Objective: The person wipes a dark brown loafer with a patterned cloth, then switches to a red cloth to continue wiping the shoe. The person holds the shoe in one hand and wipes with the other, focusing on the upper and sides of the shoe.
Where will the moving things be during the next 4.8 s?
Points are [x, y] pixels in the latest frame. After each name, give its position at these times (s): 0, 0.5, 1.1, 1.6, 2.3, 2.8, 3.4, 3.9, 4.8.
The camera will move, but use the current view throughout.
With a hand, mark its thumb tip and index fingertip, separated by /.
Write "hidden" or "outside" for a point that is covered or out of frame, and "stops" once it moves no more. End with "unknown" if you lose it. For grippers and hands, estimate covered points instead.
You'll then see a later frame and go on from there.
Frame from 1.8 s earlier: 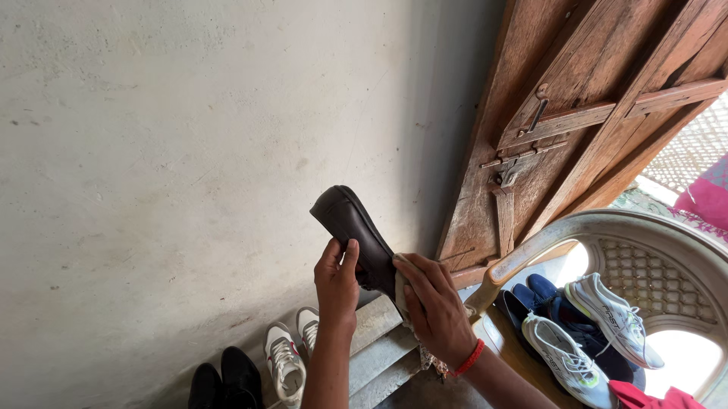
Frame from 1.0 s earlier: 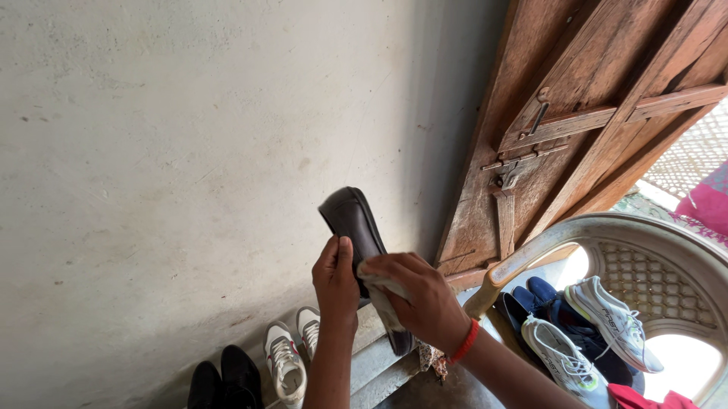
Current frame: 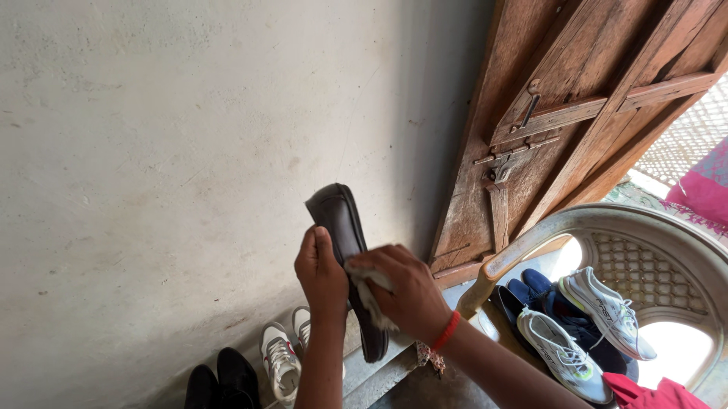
dark brown loafer: [353, 261] [349, 270] [371, 280] [366, 277] [371, 275] [332, 241] [329, 236] [317, 263] [319, 267]
beige wiping cloth: [371, 291] [354, 263] [353, 217] [358, 228] [356, 203] [355, 288] [393, 254] [372, 233] [349, 243]
left hand: [320, 229]/[337, 251] [310, 216]/[324, 240] [320, 217]/[351, 236] [330, 214]/[355, 227] [344, 217]/[363, 225] [282, 202]/[292, 191] [311, 221]/[330, 229] [364, 271]/[360, 255] [357, 264]/[348, 259]
right hand: [364, 279]/[351, 263] [353, 256]/[336, 241] [349, 211]/[341, 198] [356, 224]/[349, 210] [354, 201]/[349, 188] [357, 286]/[345, 263] [385, 269]/[378, 233] [368, 244]/[348, 225] [336, 236]/[333, 233]

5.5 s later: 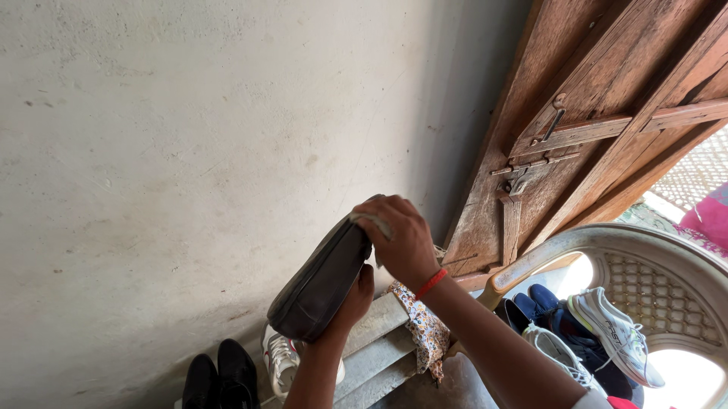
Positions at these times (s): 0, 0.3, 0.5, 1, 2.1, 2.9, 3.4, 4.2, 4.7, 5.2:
dark brown loafer: [328, 273] [326, 267] [334, 271] [330, 251] [325, 277] [319, 280] [322, 282] [313, 280] [315, 266] [319, 264]
beige wiping cloth: [373, 224] [349, 250] [381, 208] [321, 291] [375, 221] [351, 248] [343, 255] [332, 254] [392, 210] [390, 202]
left hand: [363, 266]/[359, 265] [371, 271]/[358, 252] [370, 265]/[366, 252] [362, 268]/[349, 260] [366, 277]/[366, 282] [366, 277]/[365, 263] [365, 274]/[350, 258] [349, 272]/[346, 260] stops
right hand: [359, 219]/[357, 215] [335, 246]/[331, 241] [367, 204]/[362, 204] [317, 289]/[313, 287] [359, 215]/[356, 209] [335, 240]/[331, 239] [332, 251]/[327, 250] [324, 249]/[317, 245] [376, 191]/[373, 186] [377, 196]/[372, 192]

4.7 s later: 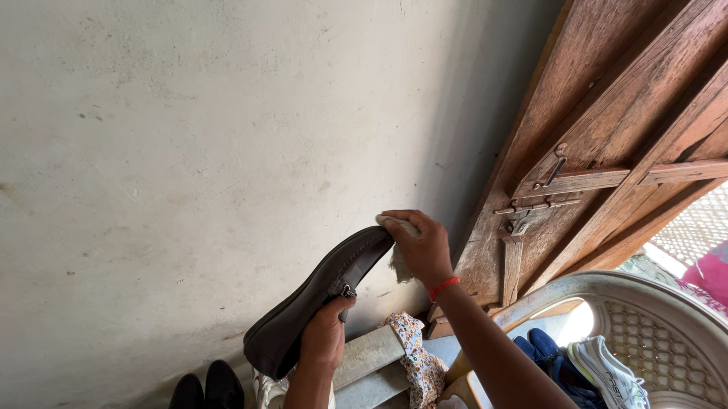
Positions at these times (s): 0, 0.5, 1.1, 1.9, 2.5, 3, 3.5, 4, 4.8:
dark brown loafer: [321, 291] [326, 289] [327, 298] [342, 293] [337, 290] [342, 290] stops
beige wiping cloth: [400, 241] [399, 233] [387, 266] [402, 257] [391, 254] [389, 248] [361, 265] [358, 271] [386, 249]
left hand: [352, 299]/[345, 281] [349, 301]/[347, 285] [356, 307]/[352, 289] [348, 301]/[351, 279] [345, 294]/[345, 275] [354, 295]/[354, 280] [322, 276]/[347, 271] [325, 274]/[349, 276] [328, 271]/[349, 269]
right hand: [387, 222]/[383, 217] [388, 227]/[383, 223] [340, 277]/[335, 272] [401, 242]/[402, 230] [394, 266]/[389, 239] [394, 259]/[383, 241] [365, 271]/[354, 259] [364, 278]/[353, 266] [392, 254]/[383, 240]

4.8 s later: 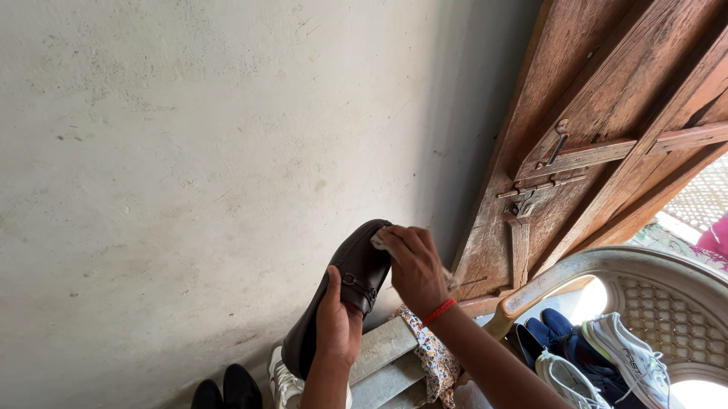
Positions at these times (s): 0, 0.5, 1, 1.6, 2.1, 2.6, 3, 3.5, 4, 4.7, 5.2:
beige wiping cloth: [384, 242] [389, 238] [369, 260] [361, 263] [373, 257] [367, 293] [365, 280] [379, 285] [377, 282] [377, 280] [375, 296]
left hand: [328, 269]/[350, 265] [330, 266]/[345, 268] [331, 262]/[358, 260] [329, 260]/[357, 261] [330, 264]/[355, 263] [308, 261]/[342, 258] [328, 265]/[360, 262] [346, 266]/[362, 267] [360, 294]/[361, 273] [354, 276]/[356, 272] [353, 268]/[361, 268]
right hand: [392, 247]/[381, 233] [398, 242]/[386, 232] [381, 258]/[364, 252] [370, 269]/[355, 259] [380, 260]/[365, 252] [369, 301]/[357, 279] [367, 282]/[359, 266] [368, 289]/[374, 276] [370, 289]/[373, 274] [371, 283]/[372, 266] [371, 299]/[371, 283]

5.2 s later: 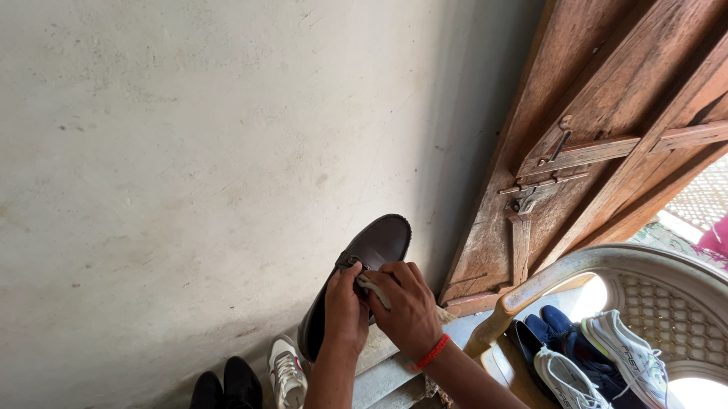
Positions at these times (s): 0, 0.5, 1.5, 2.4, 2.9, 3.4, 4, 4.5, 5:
dark brown loafer: [357, 275] [356, 270] [354, 280] [365, 251] [368, 239] [363, 228] [347, 250] [354, 256] [355, 257]
beige wiping cloth: [375, 290] [373, 271] [377, 278] [379, 248] [375, 239] [372, 231] [421, 256] [381, 244] [375, 241]
left hand: [354, 262]/[361, 262] [338, 257]/[370, 258] [337, 263]/[369, 260] [366, 250]/[376, 250] [361, 243]/[375, 241] [355, 233]/[370, 233] [331, 246]/[345, 242] [348, 245]/[361, 240] [347, 243]/[359, 243]
right hand: [372, 293]/[371, 277] [364, 269]/[374, 264] [370, 275]/[380, 273] [371, 253]/[381, 245] [371, 242]/[375, 230] [365, 229]/[371, 220] [405, 225]/[406, 223] [364, 240]/[364, 232] [367, 239]/[363, 232]

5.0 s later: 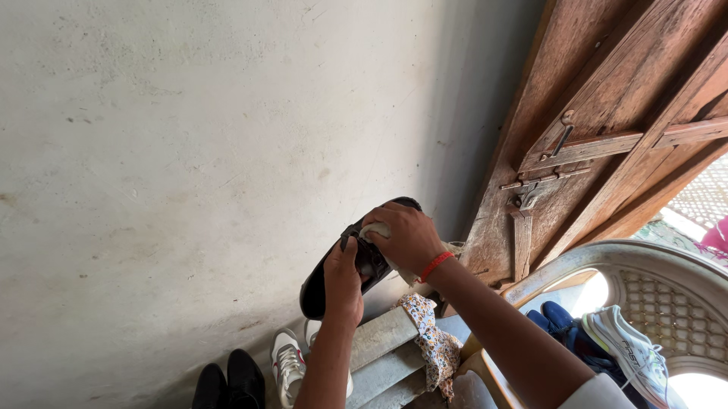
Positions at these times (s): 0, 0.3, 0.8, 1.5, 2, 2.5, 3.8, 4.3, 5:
beige wiping cloth: [380, 236] [386, 250] [381, 249] [395, 239] [411, 218] [391, 229] [374, 278] [370, 274] [370, 272]
left hand: [351, 238]/[363, 238] [346, 238]/[355, 238] [349, 237]/[350, 230] [362, 252]/[361, 232] [367, 261]/[368, 242] [376, 267]/[380, 244] [326, 253]/[345, 245] [320, 257]/[352, 243] [332, 257]/[355, 249]
right hand: [371, 234]/[368, 227] [376, 248]/[377, 240] [375, 251]/[371, 242] [390, 241]/[388, 233] [407, 222]/[403, 212] [388, 225]/[377, 223] [368, 278]/[368, 266] [364, 273]/[362, 262] [362, 279]/[362, 260]

